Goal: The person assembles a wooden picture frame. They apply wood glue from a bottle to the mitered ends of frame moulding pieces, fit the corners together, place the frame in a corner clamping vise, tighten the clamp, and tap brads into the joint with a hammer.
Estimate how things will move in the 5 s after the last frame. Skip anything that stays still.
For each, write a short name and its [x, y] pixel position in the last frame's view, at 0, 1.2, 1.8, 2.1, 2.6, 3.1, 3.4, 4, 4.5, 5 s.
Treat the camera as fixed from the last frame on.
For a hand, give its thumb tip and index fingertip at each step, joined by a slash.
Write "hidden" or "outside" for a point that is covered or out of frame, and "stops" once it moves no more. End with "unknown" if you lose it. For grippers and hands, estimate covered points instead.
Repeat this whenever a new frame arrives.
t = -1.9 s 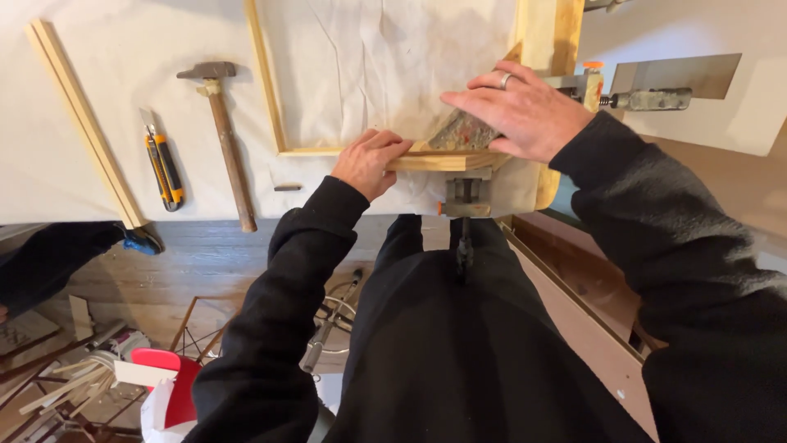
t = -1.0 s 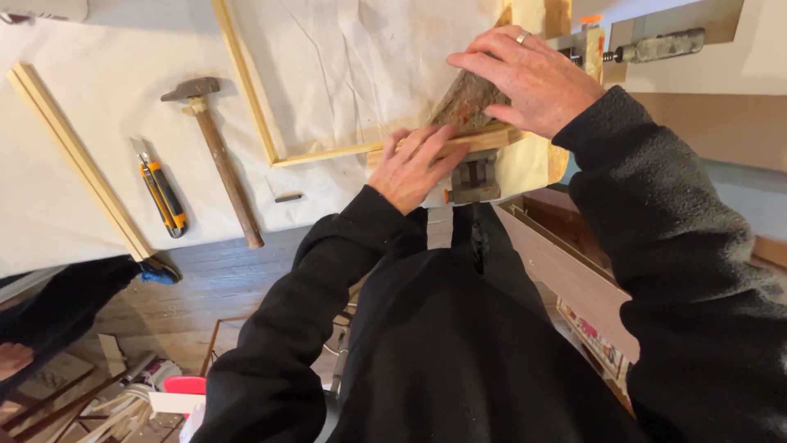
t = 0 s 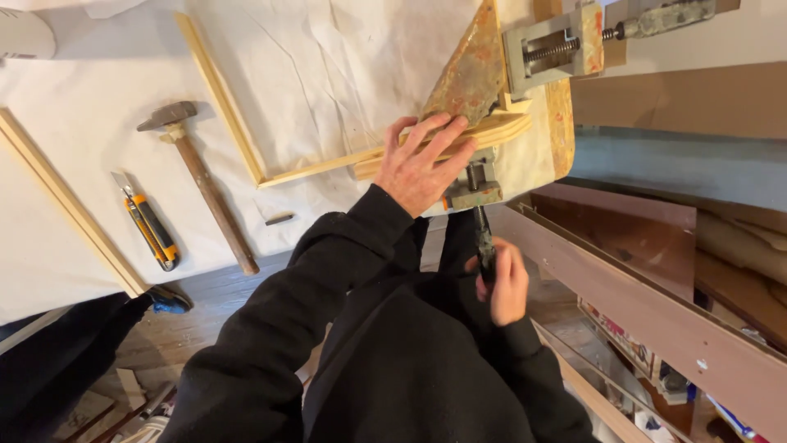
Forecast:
short wooden spacer strips: [473, 137] [480, 136] [408, 158] [409, 158] [416, 155] [413, 154] [405, 159] stops
L-shaped wooden frame half: [314, 169] [317, 170] [318, 164] [315, 162] [317, 157] [322, 153] [310, 160] [313, 164] stops
left hand: [456, 158]/[469, 140] [459, 157]/[473, 139] [505, 160]/[517, 103] [504, 160]/[516, 100] [503, 155]/[514, 101] [503, 156]/[517, 100] [497, 157]/[509, 100] stops
right hand: [507, 249]/[486, 241] [503, 242]/[477, 246] outside outside outside unknown

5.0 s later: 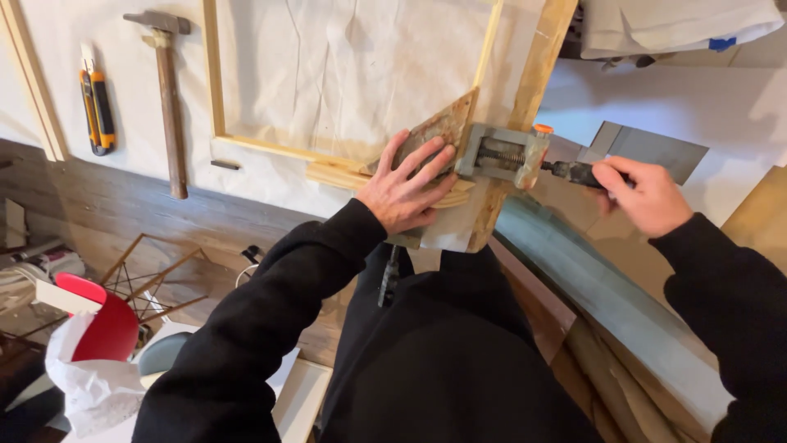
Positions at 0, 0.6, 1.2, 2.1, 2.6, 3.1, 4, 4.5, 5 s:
short wooden spacer strips: [352, 180] [348, 186] [459, 184] [449, 179] [396, 172] [389, 174] [382, 175] stops
L-shaped wooden frame half: [273, 148] [264, 158] [201, 134] [183, 80] [189, 33] [197, 35] [210, 35] [211, 33] [209, 25]
dark clamp screw handle: [389, 283] [389, 283] [400, 274] [413, 280] stops
dark clamp screw handle: [588, 175] [564, 169] stops
left hand: [426, 211]/[451, 174] [429, 207]/[448, 174] [438, 197]/[460, 160] [428, 173]/[457, 151] [339, 143]/[357, 133] [334, 150]/[352, 141] [342, 148]/[359, 140] stops
right hand: [598, 171]/[595, 169] [569, 179]/[592, 184] [416, 265]/[388, 266] [382, 244]/[442, 245] [390, 195]/[461, 185] [394, 198]/[451, 184] [396, 197]/[442, 183] stops

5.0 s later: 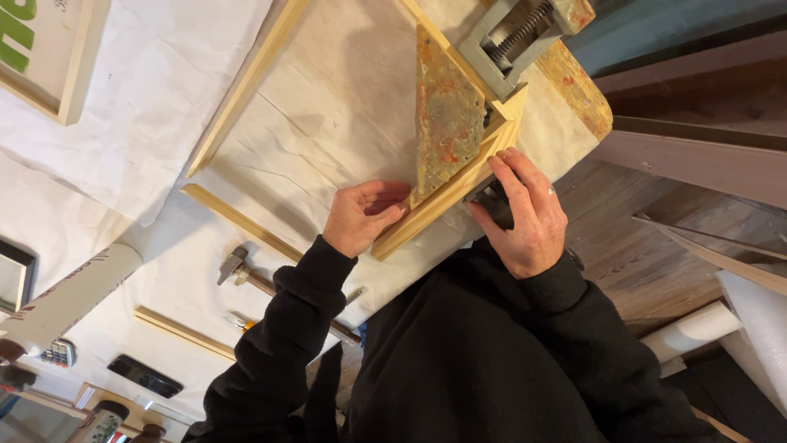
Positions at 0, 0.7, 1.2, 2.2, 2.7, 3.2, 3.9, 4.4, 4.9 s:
short wooden spacer strips: [445, 197] [441, 203] [444, 202] [444, 199] [441, 203] [444, 201] [395, 228] stops
L-shaped wooden frame half: [258, 231] [257, 237] [254, 234] [253, 239] [253, 243] [262, 250] [333, 273] stops
L-shaped wooden frame half: [416, 12] [413, 21] [428, 25] [388, 31] stops
dark clamp screw handle: [574, 261] [574, 261] [574, 261] [559, 253] [550, 258] [556, 261] [548, 263] [491, 278] [519, 251]
dark clamp screw handle: [577, 29] [577, 29] [577, 29] [577, 29] [577, 29] [577, 29] [577, 29] [528, 51] [549, 40]
left hand: [402, 208]/[407, 186] [401, 212]/[404, 191] [403, 214]/[406, 192] [399, 214]/[402, 194] [396, 218]/[398, 199] [396, 221]/[399, 201] [388, 227]/[379, 211] [519, 260]/[523, 269] [536, 234]/[539, 239]
right hand: [475, 205]/[497, 158] [515, 137]/[538, 113] [515, 132]/[537, 111] [547, 259]/[557, 237] [550, 258]/[545, 243] [568, 247]/[544, 253] [630, 191]/[628, 171] [552, 54]/[576, 10] [565, 29]/[577, 7]

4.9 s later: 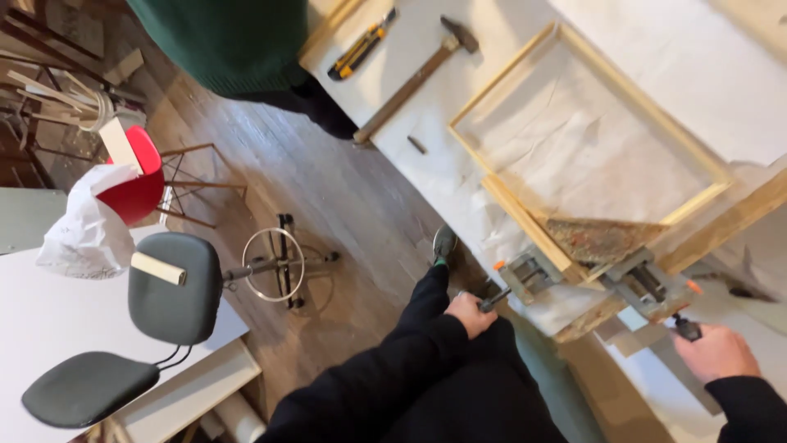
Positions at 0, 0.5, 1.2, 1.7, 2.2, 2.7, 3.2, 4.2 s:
dark clamp screw handle: [487, 303] [483, 301] [464, 297] [464, 297] hidden hidden hidden hidden
dark clamp screw handle: [689, 330] [687, 315] [741, 310] stops
small strip of metal brads: [417, 144] [417, 144] [410, 149] [409, 211] [406, 233] [411, 250] [425, 142] [427, 128]
single small brad: hidden hidden hidden hidden hidden hidden [451, 231] [376, 202]
left hand: [495, 313]/[485, 313] [492, 299]/[477, 293] [410, 156]/[413, 152] [395, 208]/[408, 208] [388, 230]/[400, 231] [392, 239]/[404, 244] [423, 146]/[425, 140] [364, 200]/[370, 196]
right hand: [672, 331]/[684, 337] [661, 318]/[689, 328] [539, 278]/[549, 261] [398, 216]/[397, 195] [400, 240]/[398, 223] [403, 253]/[408, 243] [456, 238]/[449, 236] [387, 204]/[391, 204]

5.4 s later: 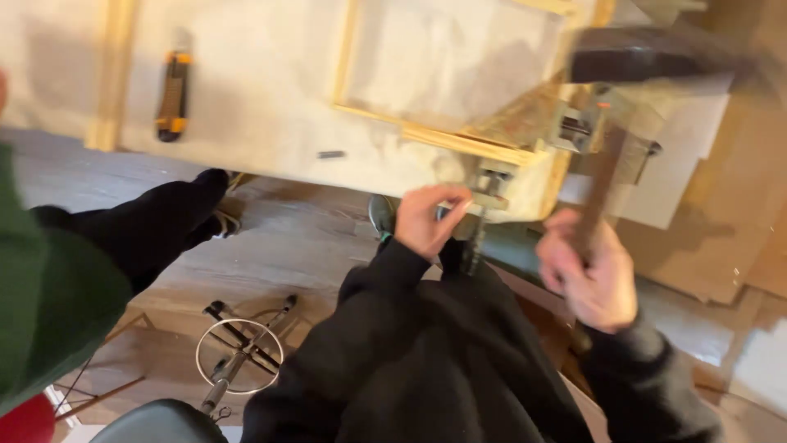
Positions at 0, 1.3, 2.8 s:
wooden-handled hammer: [611, 166] [591, 119] [626, 216]
single small brad: [469, 201] [565, 152] hidden
left hand: [466, 206]/[464, 198] [562, 162]/[563, 157] [563, 164]/[563, 164]
right hand: [552, 242]/[552, 229] [572, 152]/[590, 150] [631, 269]/[639, 243]

